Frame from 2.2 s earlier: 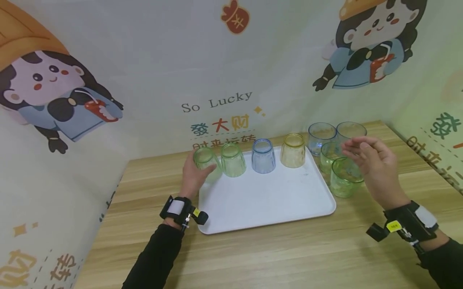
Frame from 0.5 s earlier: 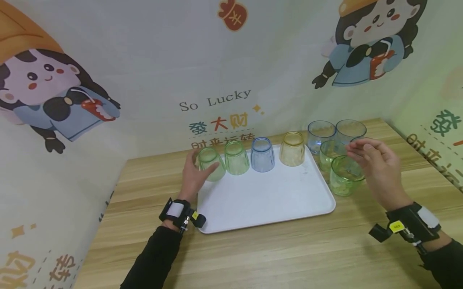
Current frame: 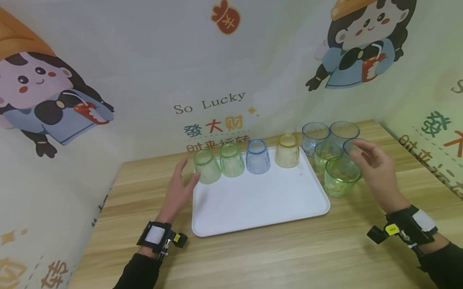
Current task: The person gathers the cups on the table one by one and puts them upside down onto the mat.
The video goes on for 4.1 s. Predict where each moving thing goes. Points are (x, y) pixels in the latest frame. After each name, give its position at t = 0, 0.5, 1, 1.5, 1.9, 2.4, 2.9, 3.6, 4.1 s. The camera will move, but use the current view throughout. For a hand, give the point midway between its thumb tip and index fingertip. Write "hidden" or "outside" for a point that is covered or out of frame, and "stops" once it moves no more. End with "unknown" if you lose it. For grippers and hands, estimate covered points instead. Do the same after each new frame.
green glass cup: (341, 177) (341, 177) (341, 177) (341, 177) (341, 177) (341, 177) (341, 177) (344, 173) (347, 166)
left hand: (191, 163) (184, 180) (183, 188) (183, 190) (187, 194) (188, 195) (189, 195) stops
right hand: (337, 147) (331, 156) (337, 159) (333, 167) (331, 169) (329, 168) (329, 168) (332, 164) (334, 158)

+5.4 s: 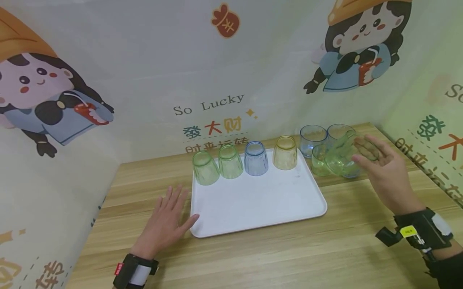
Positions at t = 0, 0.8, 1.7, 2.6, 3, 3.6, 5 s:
green glass cup: (344, 153) (348, 151) (336, 155) (309, 157) (297, 159) (282, 161) (250, 171)
right hand: (346, 146) (349, 143) (338, 147) (311, 149) (302, 149) (287, 152) (258, 163)

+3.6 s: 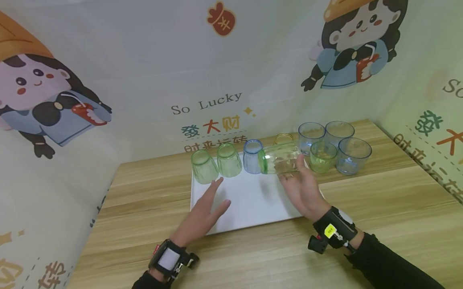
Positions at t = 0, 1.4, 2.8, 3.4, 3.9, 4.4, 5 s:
green glass cup: (280, 159) (249, 169) (239, 176) (238, 177) (233, 180) (228, 183) (219, 186)
left hand: (221, 186) (223, 170) (228, 166) (227, 167) (222, 170) (217, 174) (210, 175)
right hand: (285, 150) (256, 161) (245, 167) (247, 168) (265, 166) (280, 161) (294, 155)

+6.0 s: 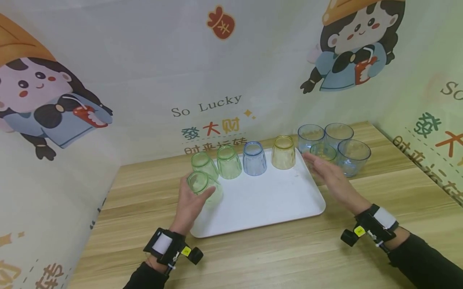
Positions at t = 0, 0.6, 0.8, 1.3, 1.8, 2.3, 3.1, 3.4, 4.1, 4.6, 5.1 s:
left hand: (201, 177) (200, 178) (199, 178) (198, 179) (198, 179) (196, 179) (188, 184) (189, 188) (190, 194) (190, 195) unknown
right hand: (299, 157) (292, 166) (293, 168) (293, 172) (291, 177) unknown

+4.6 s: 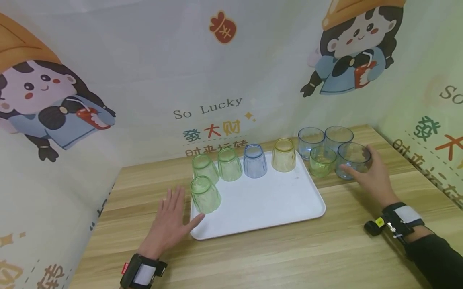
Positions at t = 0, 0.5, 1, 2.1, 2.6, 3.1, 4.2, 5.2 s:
blue glass cup: (352, 161) (352, 161) (356, 159) (361, 148) (356, 146) hidden (340, 146) (308, 148)
right hand: (339, 154) (339, 154) (344, 152) (353, 142) (355, 142) unknown

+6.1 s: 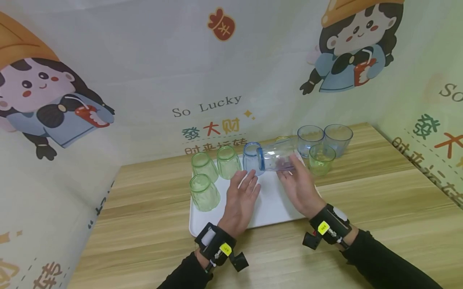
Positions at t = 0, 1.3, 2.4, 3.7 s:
blue glass cup: (278, 157) (255, 169) (248, 170) (241, 172)
right hand: (278, 151) (257, 165) (286, 161) (317, 147)

